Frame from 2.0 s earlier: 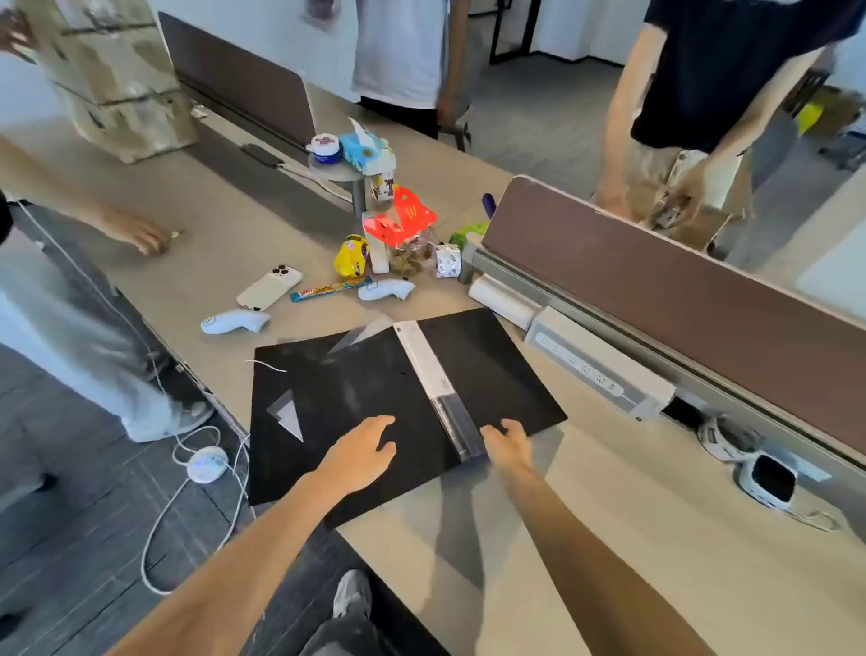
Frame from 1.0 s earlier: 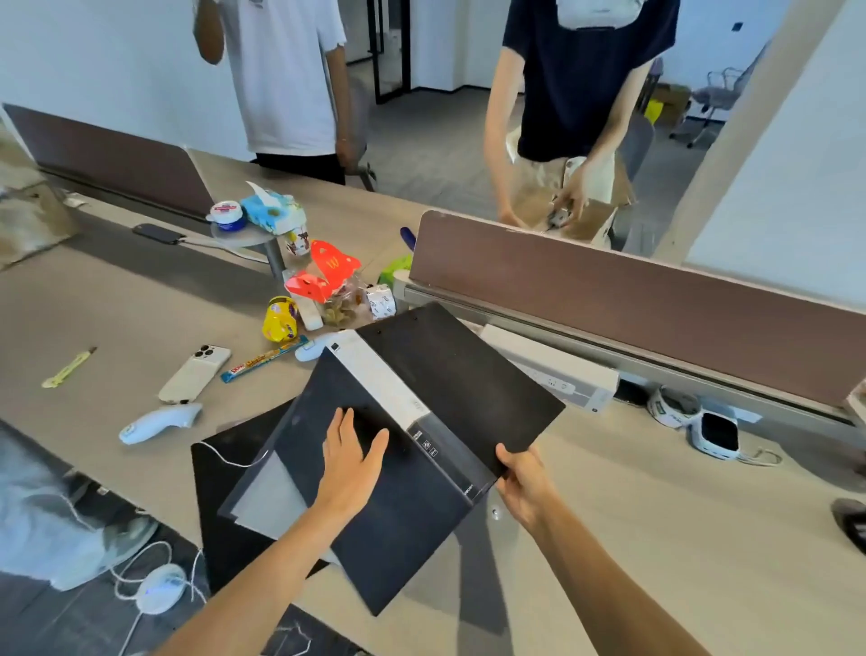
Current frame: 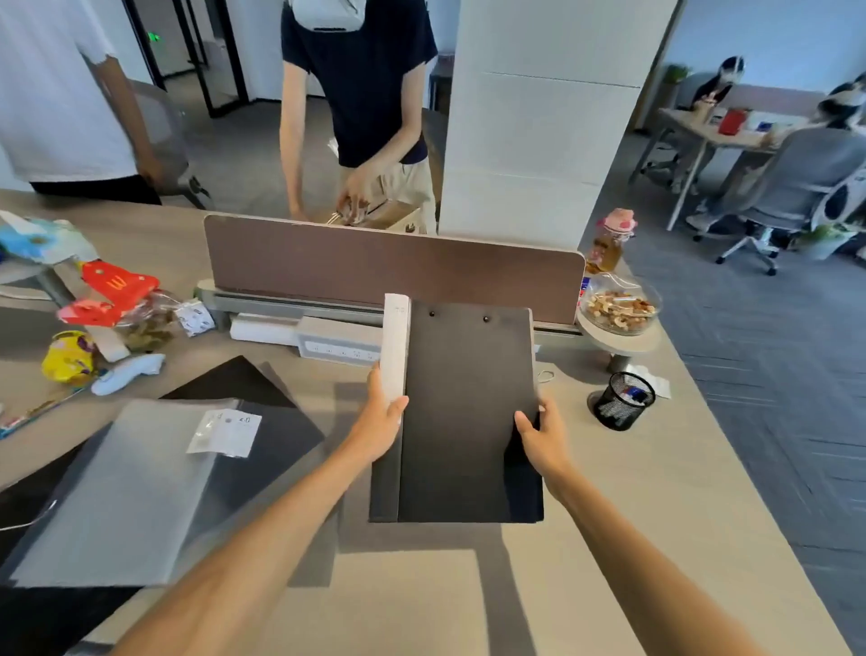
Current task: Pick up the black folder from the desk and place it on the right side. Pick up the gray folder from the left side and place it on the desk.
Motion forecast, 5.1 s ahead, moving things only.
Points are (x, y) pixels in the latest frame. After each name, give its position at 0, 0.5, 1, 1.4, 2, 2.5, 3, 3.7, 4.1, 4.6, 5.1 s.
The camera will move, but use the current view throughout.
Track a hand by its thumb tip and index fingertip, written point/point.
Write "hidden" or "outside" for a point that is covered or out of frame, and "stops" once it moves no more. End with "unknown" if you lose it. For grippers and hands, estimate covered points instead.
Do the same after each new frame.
black folder with white spine: (457, 413) (471, 497) (475, 483) stops
translucent gray folder with string: (183, 487) (183, 487) (183, 487) (183, 487) (171, 480) (181, 486) (192, 475) (242, 332) (214, 317) (179, 317) (223, 398)
left hand: (405, 397)/(384, 369) (420, 464)/(431, 452) (365, 471)/(362, 450) (240, 525)/(237, 506) (209, 496)/(200, 469) (229, 416)/(229, 391) (232, 383)/(226, 387) (162, 302)/(95, 267) (210, 352)/(164, 339) (135, 342)/(137, 342) (175, 370)/(185, 378)
right hand: (518, 414)/(523, 398) (505, 479)/(511, 464) (425, 459)/(419, 456) (336, 484)/(339, 479) (322, 455)/(316, 461) (290, 498)/(315, 465) (306, 458)/(336, 448) (298, 272)/(291, 275) (245, 244)/(235, 249) (239, 248)/(235, 247) (283, 357)/(306, 330)

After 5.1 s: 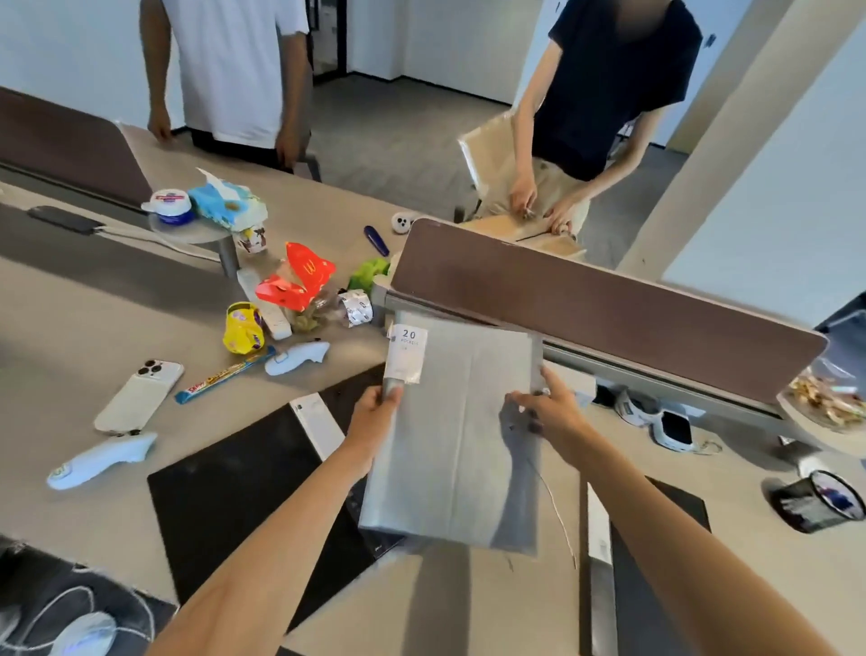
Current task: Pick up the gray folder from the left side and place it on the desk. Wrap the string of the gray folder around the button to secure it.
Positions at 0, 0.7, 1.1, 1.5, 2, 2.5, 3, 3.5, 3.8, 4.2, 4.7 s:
translucent gray folder with string: (457, 433) (494, 539) (478, 541) (473, 536) (462, 533) (465, 541) (461, 540) (470, 547) (479, 551) (473, 541) (460, 543)
left hand: (399, 387)/(400, 395) (425, 515)/(414, 480) (513, 569)/(480, 522) (481, 569)/(465, 509) (472, 567)/(461, 508) (476, 576)/(462, 517) (476, 576)/(463, 518) (470, 576)/(471, 521) (471, 576)/(470, 526) (475, 574)/(463, 522) (470, 581)/(461, 526)
right hand: (513, 396)/(527, 368) (567, 559)/(559, 510) (566, 580)/(547, 566) (552, 597)/(554, 598) (559, 572)/(547, 564) (543, 570)/(551, 568) (537, 586)/(528, 583) (584, 556)/(583, 563) (592, 559)/(600, 572) (518, 544)/(519, 550) (505, 527)/(505, 533)

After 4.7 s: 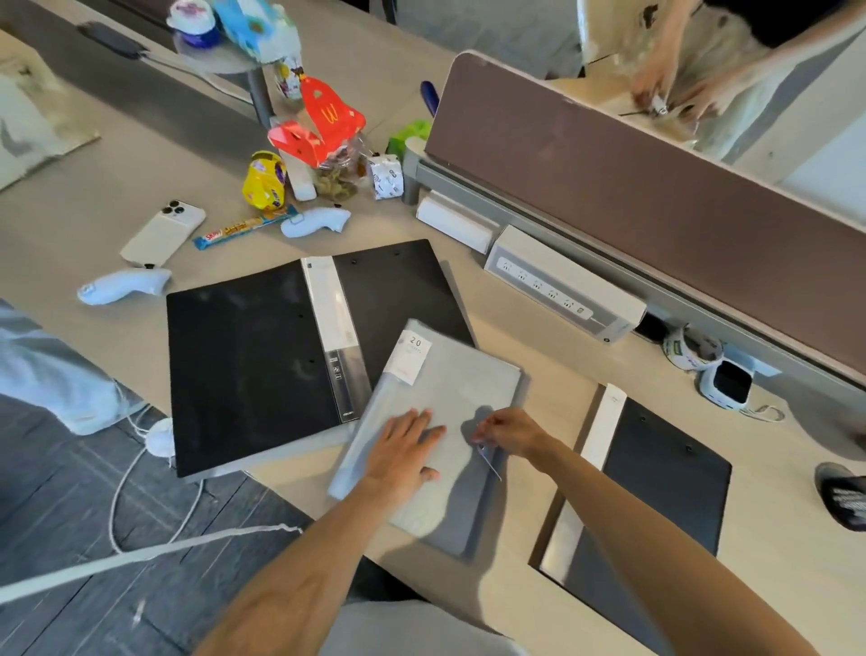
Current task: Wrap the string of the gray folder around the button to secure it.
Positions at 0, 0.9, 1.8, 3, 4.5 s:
translucent gray folder with string: (430, 436) (432, 434) (431, 434) (438, 442) (631, 508)
left hand: (437, 471)/(442, 421) (437, 471)/(452, 427) (435, 473)/(452, 428) (436, 475)/(454, 435) (602, 453)/(586, 434)
right hand: (486, 433)/(485, 439) (508, 508)/(493, 478) (507, 448)/(499, 454) (493, 460)/(495, 472) (709, 517)/(702, 526)

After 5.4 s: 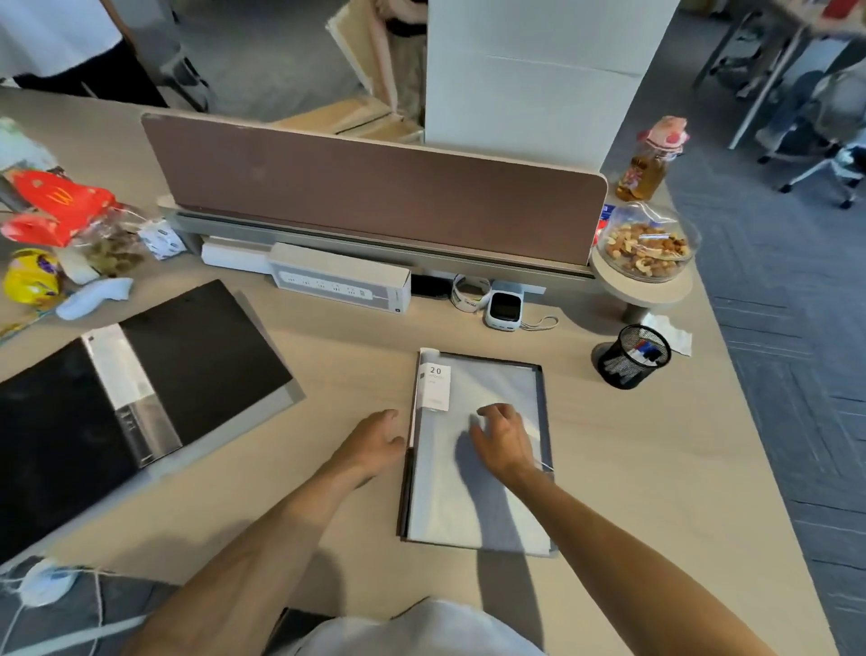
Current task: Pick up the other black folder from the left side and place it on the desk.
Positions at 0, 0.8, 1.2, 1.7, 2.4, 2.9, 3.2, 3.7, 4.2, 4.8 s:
black folder with white spine: (124, 399) (124, 404) (135, 403) (107, 407) (174, 330) (274, 388) (306, 432) stops
left hand: (399, 438)/(395, 417) (121, 448)/(127, 427) (145, 471)/(136, 409) (119, 474)/(108, 421) (89, 368)/(86, 364) (222, 408)/(212, 388) (256, 439)/(246, 412) (321, 410)/(332, 393) (427, 424)/(418, 417) (442, 408)/(436, 396)
right hand: (476, 422)/(480, 412) (243, 397)/(255, 385) (252, 382)/(276, 367) (244, 368)/(242, 361) (286, 357)/(280, 346) (345, 398)/(353, 387) (368, 428)/(374, 428) (416, 417)/(416, 414) (525, 438)/(530, 438) (522, 440)/(524, 434)

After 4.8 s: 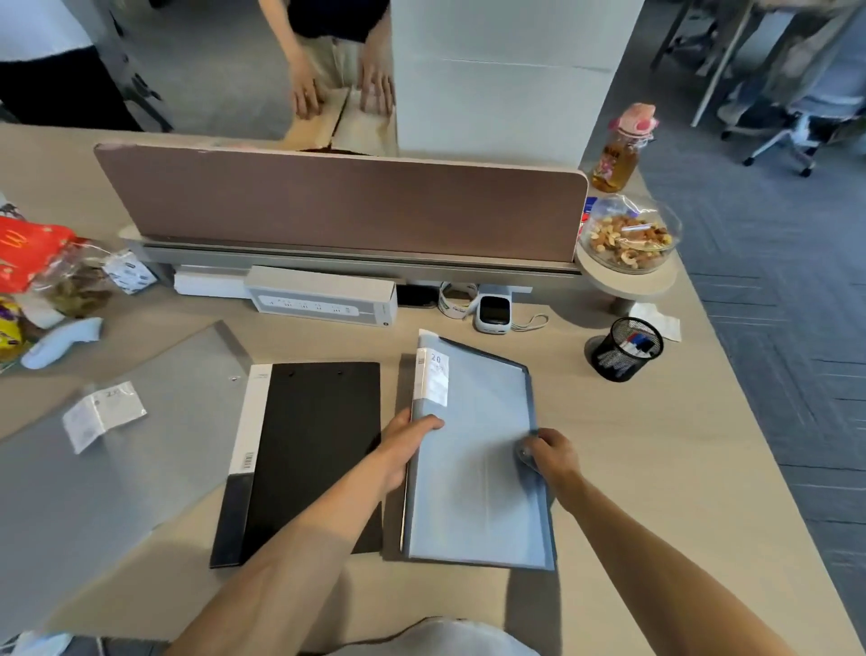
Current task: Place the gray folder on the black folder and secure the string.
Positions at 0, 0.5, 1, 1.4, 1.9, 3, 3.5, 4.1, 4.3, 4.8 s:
black folder with white spine: (409, 494) (383, 413) (365, 406) (448, 412) (536, 408) hidden hidden hidden hidden hidden
translucent gray folder with string: (476, 453) (317, 464) (297, 464) (383, 468) (472, 462) (467, 440) stops
black folder with white spine: (304, 457) (304, 457) (215, 532) (301, 516) (393, 507) (382, 413) stops
translucent gray folder with string: (108, 473) (108, 473) (108, 473) (108, 473) (108, 473) (123, 464) (135, 457) (146, 460) (149, 456) (142, 440)
left hand: (444, 425)/(435, 412) (267, 440)/(261, 424) (250, 450)/(255, 436) (330, 452)/(330, 436) (425, 446)/(414, 428) (126, 485)/(136, 463) (161, 472)/(140, 435) (173, 544)/(177, 462) (166, 529)/(175, 463) (117, 501)/(131, 444)
right hand: (526, 447)/(528, 440) (380, 446)/(392, 424) (353, 446)/(363, 440) (450, 441)/(452, 445) (533, 440)/(538, 432) (228, 444)/(247, 434) (251, 441)/(261, 440) (270, 426)/(293, 415) (287, 425)/(294, 425) (272, 421)/(261, 408)

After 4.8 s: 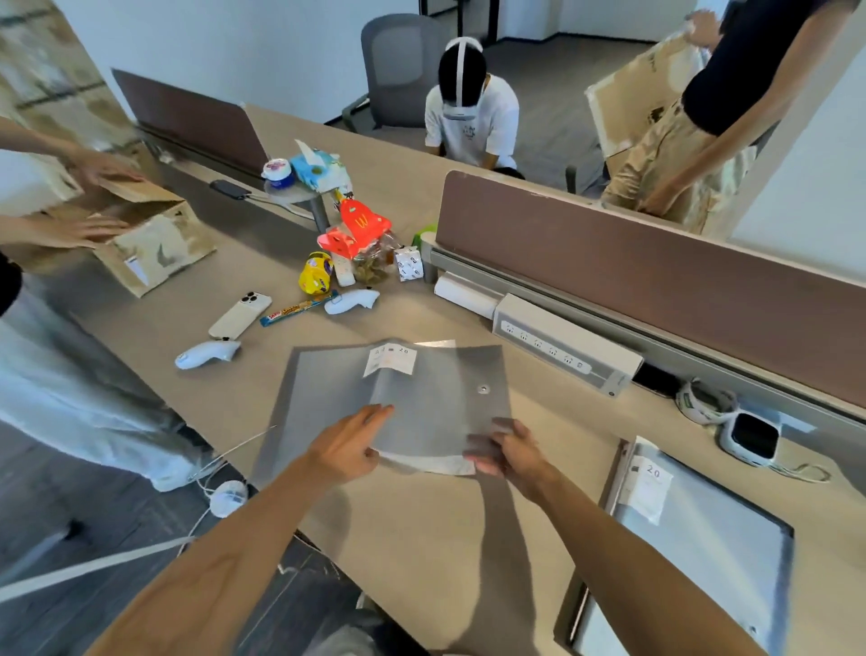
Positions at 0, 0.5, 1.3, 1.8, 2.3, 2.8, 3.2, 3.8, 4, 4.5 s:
translucent gray folder with string: (392, 406) (431, 327) (465, 414) (439, 457) (439, 456) (444, 453) (446, 450) (452, 456) stops
left hand: (373, 448)/(393, 408) (358, 316)/(372, 332) (413, 405)/(424, 390) (385, 447)/(397, 416) (432, 484)/(453, 463) (456, 503)/(478, 470) (451, 492)/(475, 460) (439, 481)/(463, 428) stops
right hand: (497, 443)/(491, 426) (487, 389)/(485, 363) (529, 442)/(519, 442) (525, 497)/(517, 503) (553, 527)/(543, 523) (577, 545)/(566, 547) (547, 507)/(541, 505) (471, 460)/(474, 465) (483, 452)/(486, 453) (516, 482)/(512, 486)

